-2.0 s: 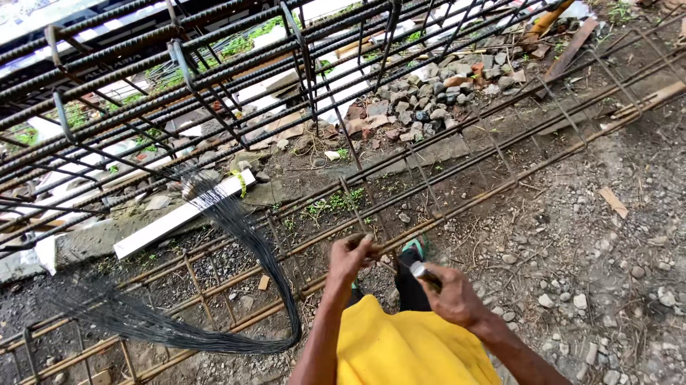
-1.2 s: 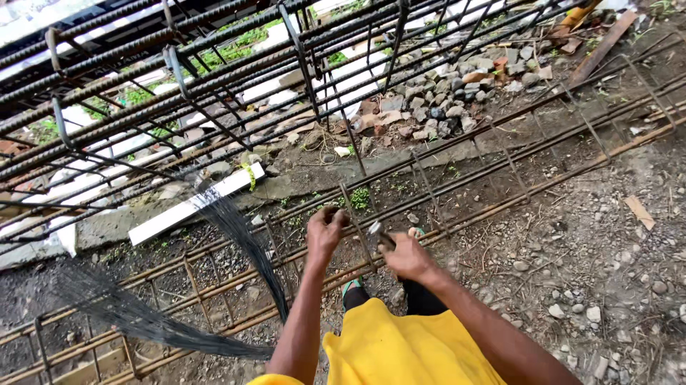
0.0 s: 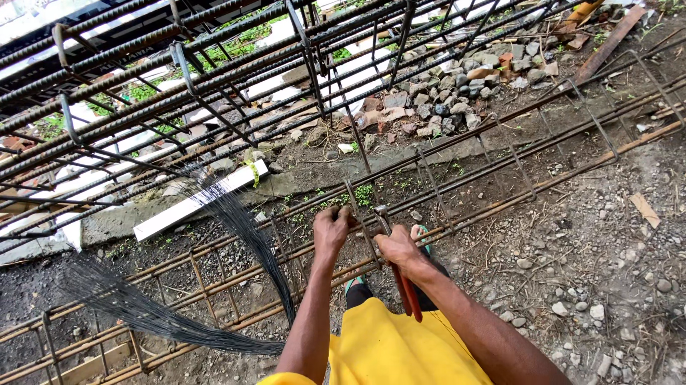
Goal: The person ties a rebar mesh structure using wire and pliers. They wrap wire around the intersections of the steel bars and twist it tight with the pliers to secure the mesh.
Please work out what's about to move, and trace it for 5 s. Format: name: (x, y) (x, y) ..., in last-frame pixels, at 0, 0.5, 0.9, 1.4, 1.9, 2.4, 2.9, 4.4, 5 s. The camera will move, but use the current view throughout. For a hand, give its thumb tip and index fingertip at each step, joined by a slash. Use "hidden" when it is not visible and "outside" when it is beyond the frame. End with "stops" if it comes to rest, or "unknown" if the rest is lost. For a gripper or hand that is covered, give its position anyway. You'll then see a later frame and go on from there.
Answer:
red-handled pliers: (397, 260) (399, 260) (395, 263) (391, 257) (390, 252) (393, 251) (399, 248) stops
thin piece of tie wire: (353, 218) (360, 219) (359, 216) (362, 226) (363, 232) (364, 229) (362, 225) stops
left hand: (348, 209)/(353, 219) (354, 215)/(354, 207) (357, 207)/(357, 210) (359, 223)/(362, 229) (357, 240)/(364, 238) (367, 237)/(357, 243) (366, 238)/(358, 240) (356, 219)/(353, 215) (354, 213)/(353, 216)
right hand: (382, 240)/(381, 245) (379, 241)/(382, 244) (375, 242)/(375, 245) (371, 234)/(372, 236) (371, 234)/(374, 234) stops

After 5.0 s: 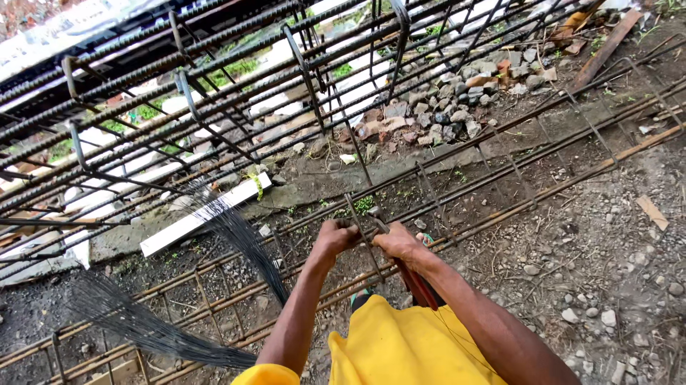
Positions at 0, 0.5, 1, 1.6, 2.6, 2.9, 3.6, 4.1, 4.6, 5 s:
red-handled pliers: (401, 258) (404, 260) (413, 254) (414, 240) (436, 246) (423, 228) (404, 219) (416, 236) (410, 229) (414, 255)
left hand: (357, 226)/(356, 229) (361, 238)/(360, 238) (361, 248)/(356, 240) (370, 243)/(358, 239) (356, 226)/(355, 225) (347, 226)/(352, 227) (352, 221)/(355, 221) (397, 268)/(405, 228) (406, 245)/(398, 227) (411, 252)/(406, 239)
right hand: (377, 245)/(382, 245) (378, 243)/(382, 242) (376, 242)/(386, 246) (392, 251)/(398, 251) (456, 261)/(428, 244) (439, 241)/(426, 233) (420, 237)/(401, 226) (413, 256)/(429, 256) (434, 253)/(413, 209) (427, 276)/(444, 284)

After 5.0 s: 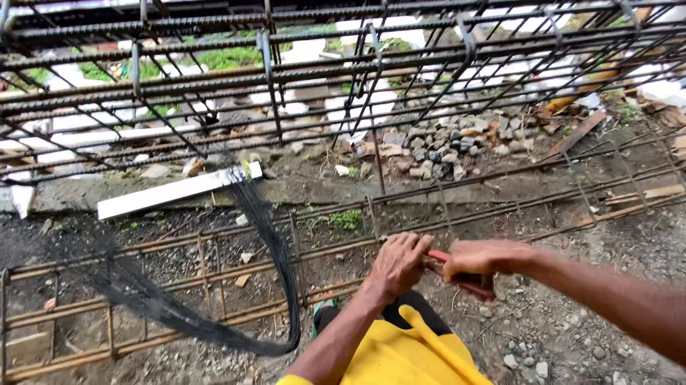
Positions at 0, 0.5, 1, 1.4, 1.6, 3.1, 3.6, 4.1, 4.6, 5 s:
red-handled pliers: (434, 261) (429, 287) (447, 247) (447, 252) (445, 251) (425, 295) (416, 298) (460, 283) (448, 278) (443, 277)
left hand: (428, 259)/(429, 245) (427, 277)/(435, 263) (446, 250)/(433, 245) (433, 257)/(439, 235) (432, 258)/(440, 235) (404, 272)/(399, 258) (393, 263)/(397, 254) (374, 271)/(379, 269) (396, 271)/(396, 266) (403, 248)/(408, 252)
right hand: (448, 281)/(461, 291) (438, 311)/(439, 315) (471, 276)/(471, 245) (450, 262)/(469, 277) (454, 278)/(462, 251) (423, 323)/(441, 335) (409, 319)/(404, 320) (442, 296)/(431, 303) (441, 285)/(436, 291) (428, 280)/(425, 283)

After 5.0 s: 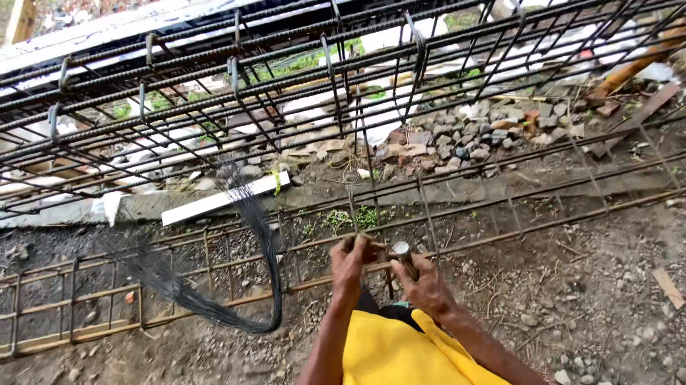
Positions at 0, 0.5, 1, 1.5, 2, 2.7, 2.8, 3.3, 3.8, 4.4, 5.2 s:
red-handled pliers: (408, 264) (402, 247) (377, 227) (379, 232) (377, 227) (376, 223) (376, 224) (384, 225) (378, 220) stops
thin piece of tie wire: hidden hidden hidden (351, 183) (351, 187) (346, 193) (345, 194) (347, 194) stops
left hand: (365, 236)/(372, 241) (334, 186)/(339, 190) (354, 183)/(354, 185) (350, 176)/(354, 182) (344, 177)/(348, 182) (337, 201)/(342, 196) (338, 201)/(343, 196) (346, 201)/(351, 198) (342, 213)/(343, 211) (348, 206)/(346, 204) (341, 197)/(332, 185)
right hand: (392, 267)/(392, 271) (385, 232)/(387, 236) (360, 210)/(362, 211) (362, 215)/(363, 220) (361, 211)/(360, 215) (358, 201)/(363, 207) (356, 203)/(361, 209) (360, 205)/(365, 210) (353, 203)/(360, 211) stops

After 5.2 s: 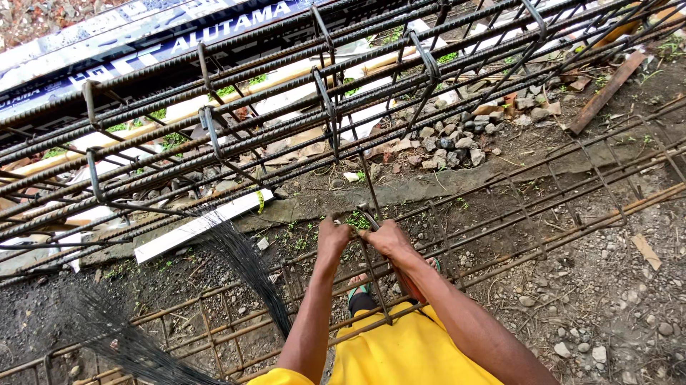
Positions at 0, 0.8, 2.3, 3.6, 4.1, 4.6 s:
red-handled pliers: (393, 253) (403, 245) (387, 250) (397, 201) (410, 225) (402, 211)
left hand: (347, 234)/(333, 218) (354, 241)/(345, 224) (363, 235)/(357, 230) (354, 226)/(355, 228) (396, 236)/(383, 211) (397, 225)/(395, 211)
right hand: (362, 239)/(370, 245) (377, 238)/(385, 234) (344, 221)/(359, 227) (404, 213)/(399, 205) (400, 238)/(408, 241) (421, 209)/(411, 192)

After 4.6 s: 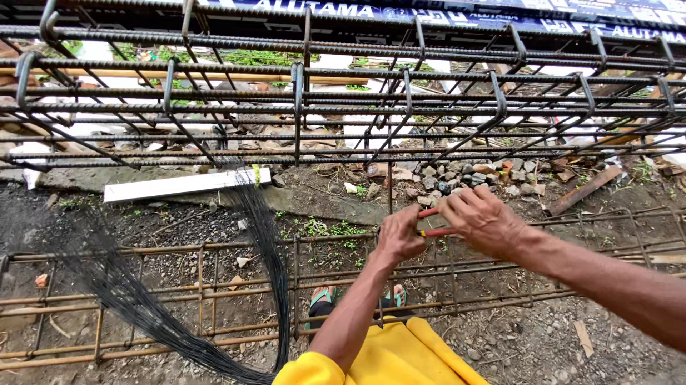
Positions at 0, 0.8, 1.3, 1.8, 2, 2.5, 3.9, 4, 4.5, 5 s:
red-handled pliers: (431, 222) (437, 221) (446, 224) (452, 318) (444, 350) (461, 368) (437, 358) (445, 358) (443, 346) outside
left hand: (417, 236)/(419, 222) (432, 234)/(431, 214) (441, 230)/(434, 226) (441, 308)/(445, 305) (424, 334)/(416, 340) (400, 286)/(406, 279) (460, 269)/(455, 267) (461, 271)/(456, 267) (463, 268)/(460, 265) (460, 265)/(461, 264)
right hand: (456, 223)/(450, 206) (470, 234)/(457, 212) (460, 232)/(469, 226) (498, 338)/(482, 328) (452, 367)/(470, 358) outside (429, 372)/(437, 369) (436, 370)/(440, 367) (431, 365)/(438, 366) outside

